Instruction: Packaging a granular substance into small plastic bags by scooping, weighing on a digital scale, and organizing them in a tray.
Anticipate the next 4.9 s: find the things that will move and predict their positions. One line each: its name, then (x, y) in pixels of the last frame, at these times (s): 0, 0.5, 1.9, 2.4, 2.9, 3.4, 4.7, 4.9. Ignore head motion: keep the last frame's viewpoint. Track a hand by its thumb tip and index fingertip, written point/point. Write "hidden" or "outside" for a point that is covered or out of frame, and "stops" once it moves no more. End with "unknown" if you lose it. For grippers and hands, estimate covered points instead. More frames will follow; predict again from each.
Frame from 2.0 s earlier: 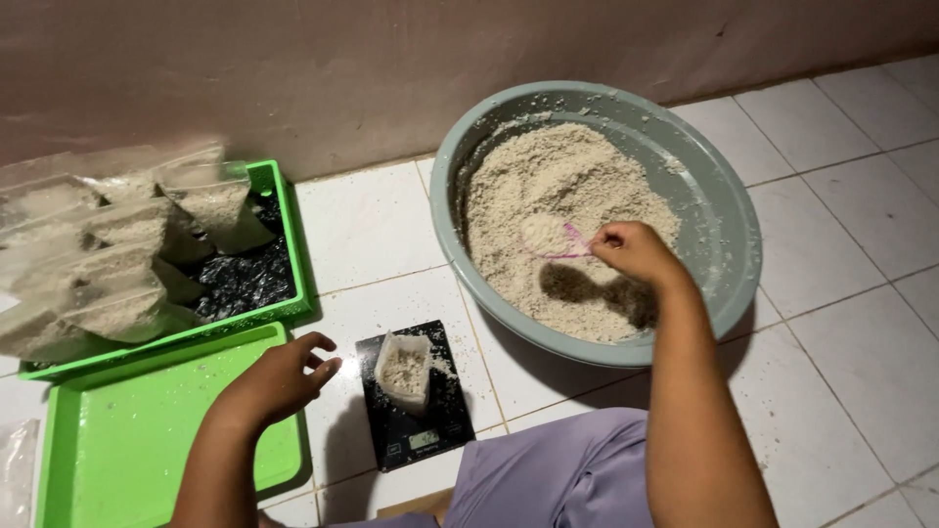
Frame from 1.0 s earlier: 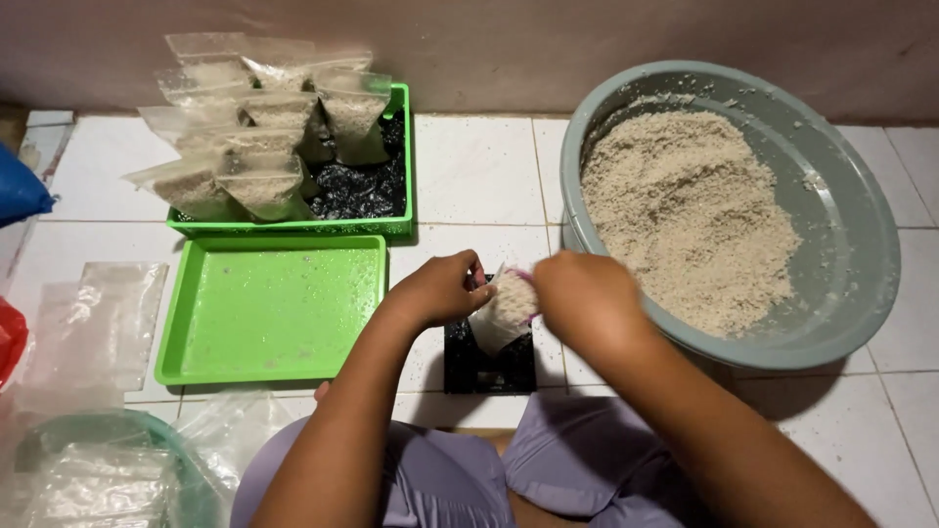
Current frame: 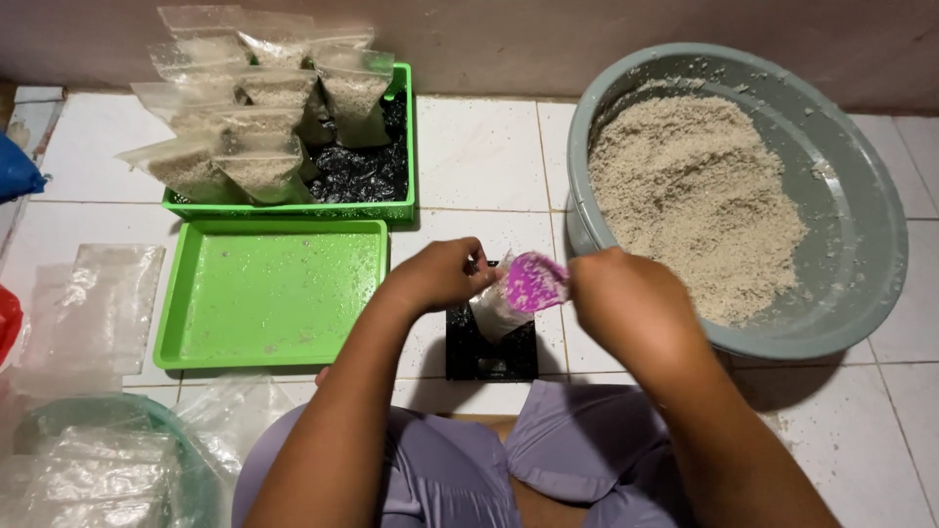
purple plastic scoop: (538, 283) (591, 264) (549, 273) (522, 285) (525, 286) (542, 281) (600, 256) (704, 226)
left hand: (496, 277)/(481, 279) (427, 243)/(409, 256) (505, 288)/(482, 292) (501, 285)/(485, 302) (500, 286)/(488, 311) (480, 266)/(471, 273) (439, 243)/(431, 254) (444, 248)/(438, 245)
right hand: (599, 288)/(597, 313) (650, 277)/(646, 280) (600, 290)/(602, 304) (558, 306)/(556, 320) (564, 307)/(563, 324) (589, 291)/(588, 310) (653, 262)/(663, 280) (759, 246)/(769, 270)

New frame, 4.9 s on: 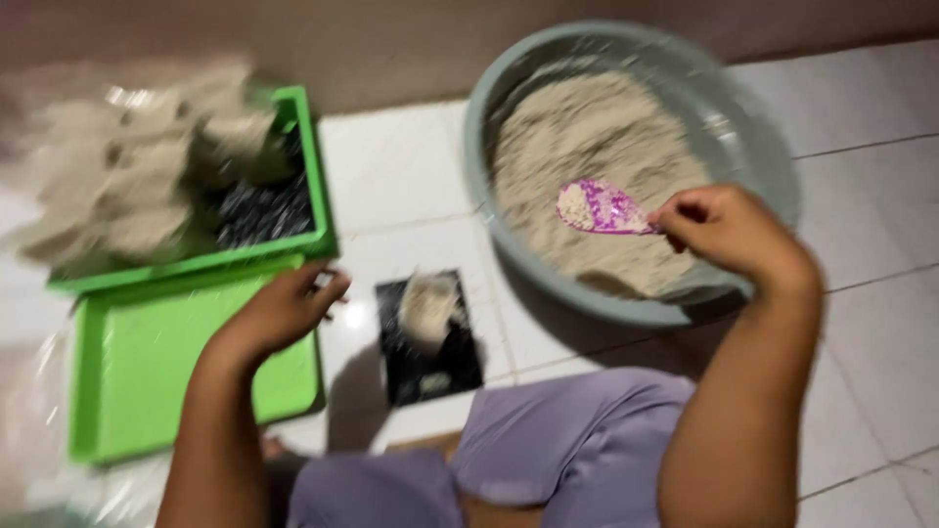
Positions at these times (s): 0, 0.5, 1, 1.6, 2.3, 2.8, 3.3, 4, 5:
purple plastic scoop: (602, 208) (648, 153) (462, 277) (434, 302) (437, 299) (474, 274) (483, 266) (479, 269) (470, 275)
left hand: (346, 281)/(346, 276) (365, 275)/(358, 274) (418, 306)/(403, 306) (418, 311)/(406, 314) (406, 296)/(396, 310) (361, 277)/(354, 292) (359, 280)/(362, 283) (342, 312)/(394, 271) (382, 308)/(424, 276)
right hand: (654, 219)/(668, 241) (668, 201)/(665, 184) (512, 295)/(511, 296) (473, 308)/(474, 325) (482, 305)/(485, 313) (527, 277)/(526, 283) (538, 270)/(535, 273) (534, 272)/(538, 277) (521, 278)/(521, 275)

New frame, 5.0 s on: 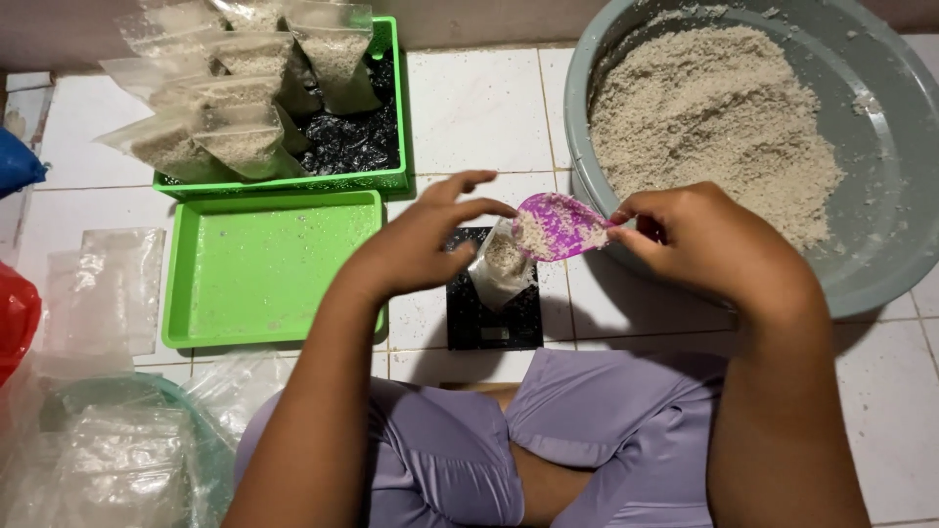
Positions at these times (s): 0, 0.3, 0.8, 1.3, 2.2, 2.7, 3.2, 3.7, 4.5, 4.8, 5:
left hand: (467, 248)/(514, 221) (475, 259)/(516, 234) (462, 209)/(455, 209) (450, 204)/(463, 174) (486, 249)/(509, 227) (459, 207)/(454, 211) (463, 216)/(477, 204) (466, 248)/(513, 225) (469, 218)/(461, 219) (460, 194)/(442, 215) (432, 200)/(457, 179)
right hand: (620, 238)/(616, 235) (609, 243)/(609, 233) (637, 235)/(638, 236) (636, 233)/(639, 235) (611, 238)/(611, 224) (633, 229)/(636, 223) (619, 237)/(620, 227) (606, 243)/(606, 232) (628, 233)/(628, 224) stops

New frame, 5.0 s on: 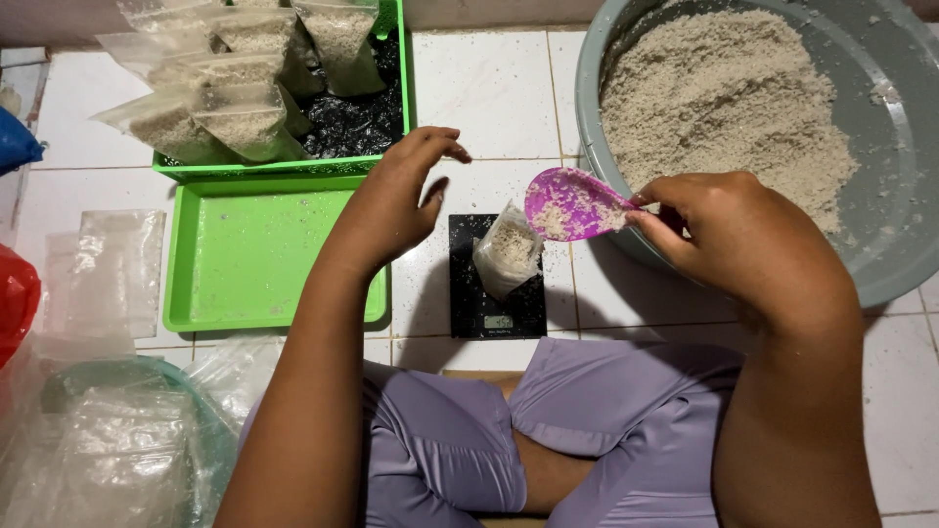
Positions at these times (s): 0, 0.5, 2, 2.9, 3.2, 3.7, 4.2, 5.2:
purple plastic scoop: (575, 204) (563, 209) (566, 204) (820, 125) (790, 120) (557, 219) (517, 242) (584, 205)
left hand: (439, 186)/(465, 165) (489, 236)/(521, 221) (462, 185)/(465, 176) (468, 181)/(465, 160) (470, 187)/(462, 183) (506, 237)/(480, 247) (500, 241)/(485, 252) (446, 177)/(437, 187)
right hand: (642, 223)/(640, 209) (624, 228)/(626, 217) (634, 222)/(635, 212) (816, 173)/(827, 155) (846, 164)/(826, 164) (608, 245)/(614, 255) (564, 257)/(560, 273) (658, 220)/(652, 221)

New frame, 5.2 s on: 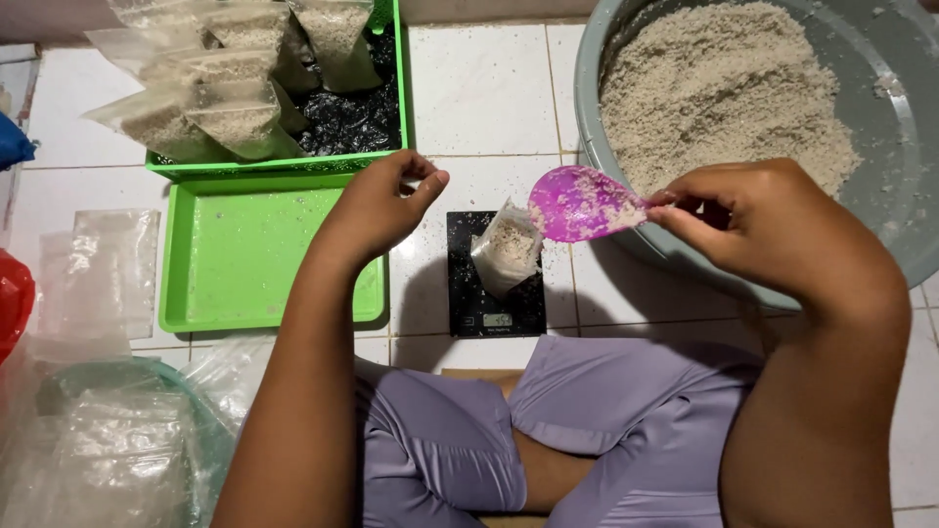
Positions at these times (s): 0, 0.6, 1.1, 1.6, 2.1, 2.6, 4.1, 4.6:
purple plastic scoop: (584, 204) (576, 208) (646, 168) (893, 71) (787, 103) (541, 224) (578, 207) (580, 205)
left hand: (445, 176)/(435, 186) (484, 226)/(508, 195) (423, 151)/(428, 128) (422, 158)/(420, 140) (442, 171)/(437, 151) (506, 238)/(479, 249) (452, 182)/(443, 195) (459, 192)/(461, 191)
right hand: (660, 220)/(653, 220) (650, 222)/(649, 226) (723, 193)/(719, 183) outside/(933, 116) (844, 152)/(837, 136) (598, 251)/(594, 255) (646, 216)/(643, 216) (651, 215)/(651, 217)

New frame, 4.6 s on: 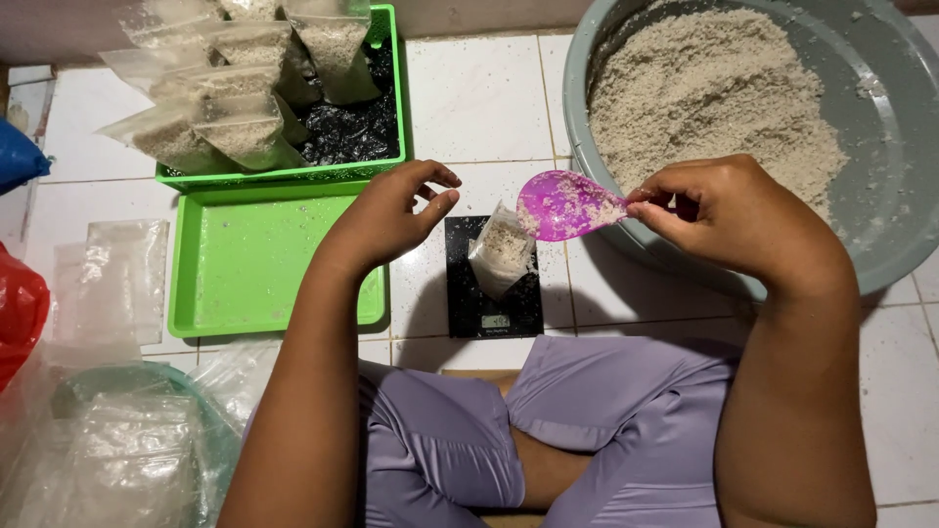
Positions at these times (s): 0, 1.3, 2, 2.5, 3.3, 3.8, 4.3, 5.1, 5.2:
purple plastic scoop: (569, 205) (579, 198) (575, 199) (568, 203) (562, 201) (583, 186) (571, 185) (691, 132) (694, 131)
left hand: (454, 195)/(456, 194) (469, 198)/(462, 197) (455, 177)/(439, 190) (448, 208)/(472, 214) (466, 225)/(497, 228) (469, 203)/(471, 187) (455, 192)/(440, 166) (435, 236)/(414, 216) (435, 236)/(414, 216)
right hand: (636, 213)/(637, 215) (652, 208)/(646, 208) (648, 212)/(646, 209) (637, 214)/(637, 211) (632, 215)/(632, 210) (657, 201)/(653, 199) (643, 200)/(639, 196) (785, 165)/(766, 162) (791, 166)/(769, 164)

